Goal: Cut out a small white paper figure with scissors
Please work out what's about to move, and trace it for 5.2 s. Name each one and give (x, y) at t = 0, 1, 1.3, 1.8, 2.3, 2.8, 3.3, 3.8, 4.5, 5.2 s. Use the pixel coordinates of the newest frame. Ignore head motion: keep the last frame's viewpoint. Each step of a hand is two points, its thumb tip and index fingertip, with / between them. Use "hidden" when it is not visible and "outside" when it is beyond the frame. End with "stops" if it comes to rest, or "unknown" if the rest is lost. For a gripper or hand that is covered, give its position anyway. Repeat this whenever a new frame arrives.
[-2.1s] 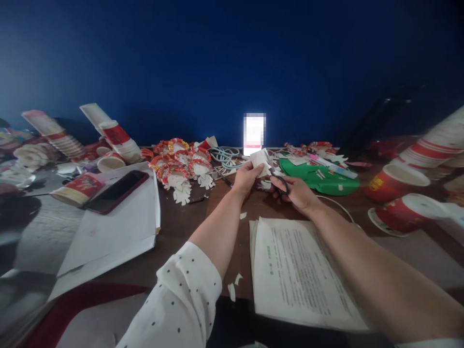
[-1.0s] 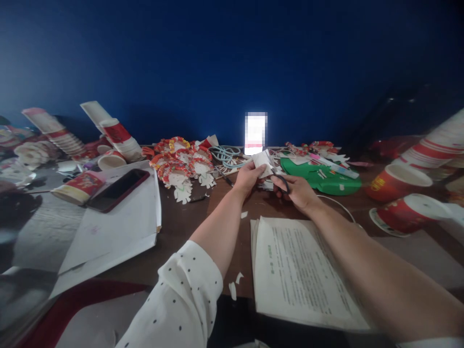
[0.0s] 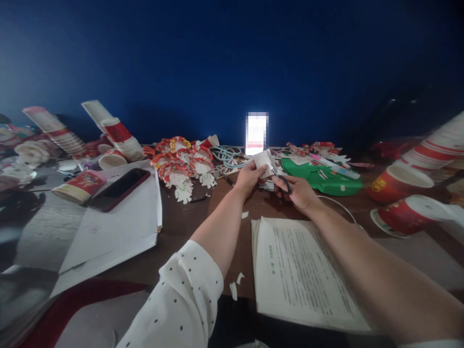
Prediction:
small white paper cutout: (264, 162) (264, 163) (265, 164) (264, 163) (264, 163) (263, 163) (263, 162) (263, 163) (258, 159) (280, 166)
black-handled scissors: (278, 175) (277, 176) (277, 175) (277, 176) (277, 176) (277, 176) (276, 176) (275, 177) (289, 169) (304, 169)
left hand: (269, 165)/(267, 165) (270, 163)/(266, 166) (270, 165)/(267, 168) (270, 164)/(267, 167) (269, 164)/(266, 167) (268, 163)/(264, 166) (266, 162)/(262, 166) (264, 162)/(261, 166) (258, 158)/(256, 161) (273, 173)/(272, 174)
right hand: (272, 178)/(274, 190) (270, 179)/(274, 190) (270, 179)/(275, 189) (271, 178)/(274, 189) (271, 179)/(275, 189) (271, 178)/(275, 190) (270, 179)/(275, 191) (269, 180)/(273, 192) (273, 178)/(279, 170) (289, 167)/(297, 168)

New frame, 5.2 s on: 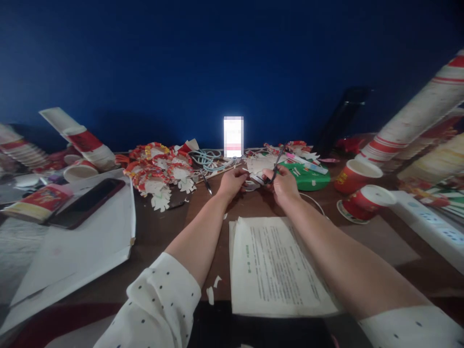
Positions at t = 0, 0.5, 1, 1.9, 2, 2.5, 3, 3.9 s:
left hand: (250, 173)/(250, 174) (254, 176)/(255, 173) (257, 178)/(256, 172) (259, 179)/(254, 173) (257, 176)/(254, 172) stops
right hand: (262, 167)/(271, 167) (262, 169)/(269, 166) (260, 171)/(265, 166) (258, 174)/(263, 168) (258, 173)/(263, 168) (257, 174)/(264, 168) (257, 174)/(262, 169) (255, 174)/(260, 168)

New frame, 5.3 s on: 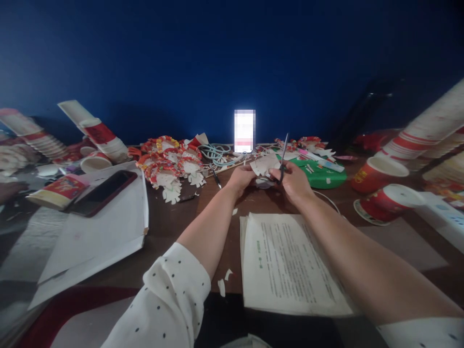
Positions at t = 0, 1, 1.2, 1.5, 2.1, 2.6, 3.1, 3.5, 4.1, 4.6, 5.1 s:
small white paper cutout: (265, 164) (263, 165) (263, 166) (264, 168) (266, 166) (262, 170) (257, 165) (250, 164) (239, 161) stops
black-handled scissors: (283, 161) (282, 163) (282, 162) (281, 163) (285, 159) (279, 166) (278, 165) (276, 166) (265, 178) (261, 178) (259, 177)
left hand: (264, 175)/(264, 170) (264, 177)/(264, 173) (265, 176)/(264, 172) (266, 177)/(265, 171) (268, 171)/(261, 173) (270, 171)/(264, 171) (266, 168)/(261, 164) (261, 164)/(254, 162) (245, 159)/(242, 157) stops
right hand: (268, 169)/(273, 163) (267, 168)/(275, 164) (267, 168)/(276, 167) (266, 171)/(274, 168) (270, 167)/(278, 165) (265, 171)/(271, 168) (263, 173)/(267, 166) (262, 172)/(265, 168) (253, 182)/(252, 183) stops

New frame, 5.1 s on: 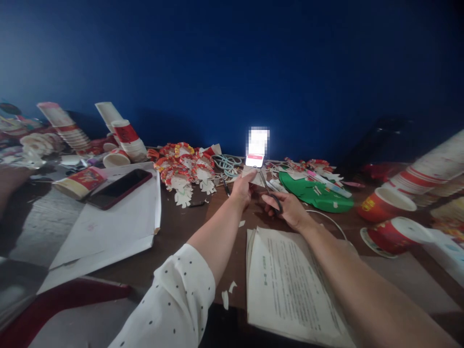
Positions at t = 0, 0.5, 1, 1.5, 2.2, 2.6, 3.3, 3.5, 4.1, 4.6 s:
black-handled scissors: (270, 192) (270, 190) (270, 189) (270, 190) (283, 185) (274, 191) (268, 194) stops
right hand: (261, 196)/(262, 200) (261, 191)/(262, 198) (264, 188)/(265, 198) (261, 189)/(265, 200) (274, 183)/(274, 190) (264, 191)/(265, 196) (259, 196)/(258, 198) stops

